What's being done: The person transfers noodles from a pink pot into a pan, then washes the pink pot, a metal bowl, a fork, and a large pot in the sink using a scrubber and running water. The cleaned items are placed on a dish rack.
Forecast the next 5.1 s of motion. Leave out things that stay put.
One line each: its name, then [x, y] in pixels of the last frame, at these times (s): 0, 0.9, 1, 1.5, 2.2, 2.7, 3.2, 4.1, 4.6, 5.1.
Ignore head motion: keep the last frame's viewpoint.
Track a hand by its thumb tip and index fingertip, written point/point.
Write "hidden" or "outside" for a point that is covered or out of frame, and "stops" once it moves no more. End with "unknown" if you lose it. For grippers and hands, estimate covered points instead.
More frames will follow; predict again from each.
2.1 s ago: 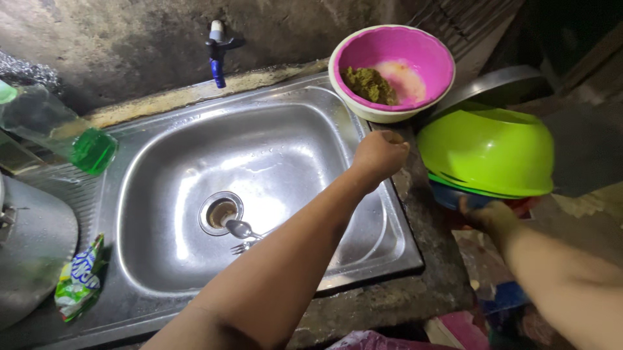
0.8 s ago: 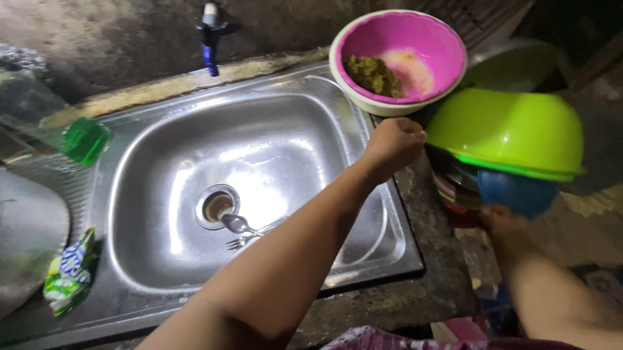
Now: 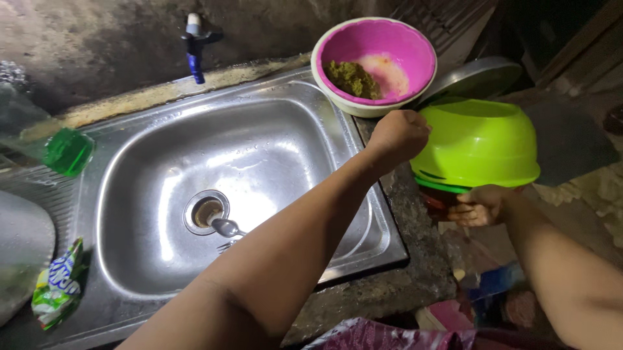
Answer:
large aluminium pot: [19, 255] [19, 255] [19, 255] [19, 255] [19, 255] [19, 255] outside [149, 182] [258, 146] [273, 156]
black spatula: hidden outside outside outside outside outside outside outside outside [46, 284]
left hand: [427, 128]/[425, 134] [35, 140]/[30, 126] outside outside outside outside outside outside [5, 302]/outside [67, 313]/[48, 303]
right hand: [459, 196]/[453, 198] [71, 181]/[79, 163] outside outside outside [4, 217]/[41, 214] [37, 217]/[59, 220] [197, 121]/[209, 129] [307, 149]/[312, 145] [322, 162]/[324, 160]

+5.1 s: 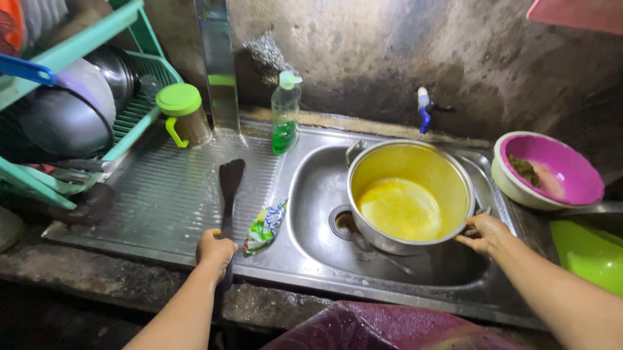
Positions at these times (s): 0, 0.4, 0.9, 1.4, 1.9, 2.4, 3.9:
large aluminium pot: [411, 196] [398, 200] [407, 196] [377, 190] [395, 193] [392, 200] [393, 192]
metal spoon: [385, 258] [385, 258] [380, 265] [376, 272] [373, 279] [413, 250] [406, 174]
metal fork: [372, 256] [372, 256] [375, 268] [377, 278] [379, 288] [424, 254] [404, 176]
left hand: [234, 246]/[219, 231] [234, 243]/[220, 232] [306, 209]/[302, 191] [352, 215]/[358, 214] [366, 213]/[371, 212] [359, 227]/[358, 222] [412, 167]/[416, 171]
right hand: [465, 219]/[462, 219] [450, 221]/[446, 225] [425, 242]/[418, 254] [399, 264]/[395, 259] [381, 292]/[382, 280] [426, 262]/[421, 265] [415, 147]/[413, 151]

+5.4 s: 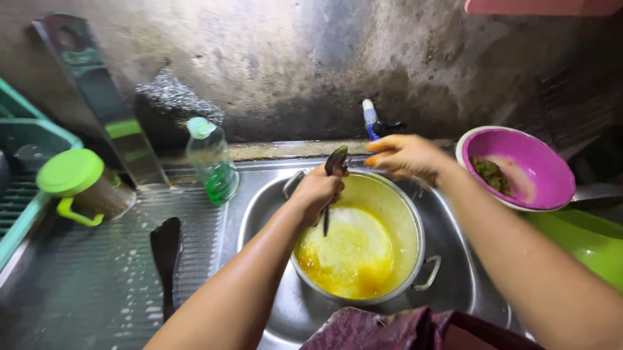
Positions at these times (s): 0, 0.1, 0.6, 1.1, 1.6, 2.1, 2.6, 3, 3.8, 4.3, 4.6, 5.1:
metal spoon: [332, 183] [320, 188] [128, 172] outside outside outside hidden hidden hidden hidden hidden hidden
metal fork: [329, 192] [315, 201] [150, 200] outside hidden hidden hidden hidden hidden hidden hidden hidden
mint green cutlery holder with utensils: hidden hidden outside outside outside outside outside outside outside outside [36, 226] [147, 187]
left hand: [345, 178]/[348, 178] [333, 189]/[335, 181] [154, 207]/[161, 208] outside outside outside outside outside outside outside outside [127, 224]/[165, 179]
right hand: [377, 162]/[375, 152] [348, 176]/[338, 161] [114, 182]/[125, 184] outside outside outside outside outside outside outside [1, 131]/[15, 114] [200, 132]/[183, 123]

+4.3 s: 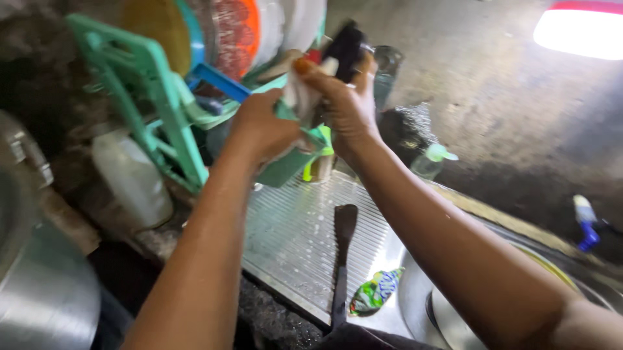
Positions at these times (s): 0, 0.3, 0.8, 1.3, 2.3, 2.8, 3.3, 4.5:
mint green cutlery holder with utensils: [290, 148] [378, 162] [421, 172] [411, 174] [160, 136] [156, 133] [152, 132] hidden
left hand: [307, 146]/[289, 100] [403, 163]/[393, 143] [449, 186]/[458, 172] [432, 181]/[442, 153] [137, 108]/[121, 95] [132, 108]/[117, 96] [137, 113]/[113, 93] [419, 238]/[420, 231]
right hand: [308, 75]/[348, 45] [448, 108]/[444, 102] [507, 154]/[486, 144] [494, 120]/[488, 115] [146, 124]/[172, 78] [143, 121]/[169, 87] [149, 124]/[169, 93] [437, 254]/[444, 242]

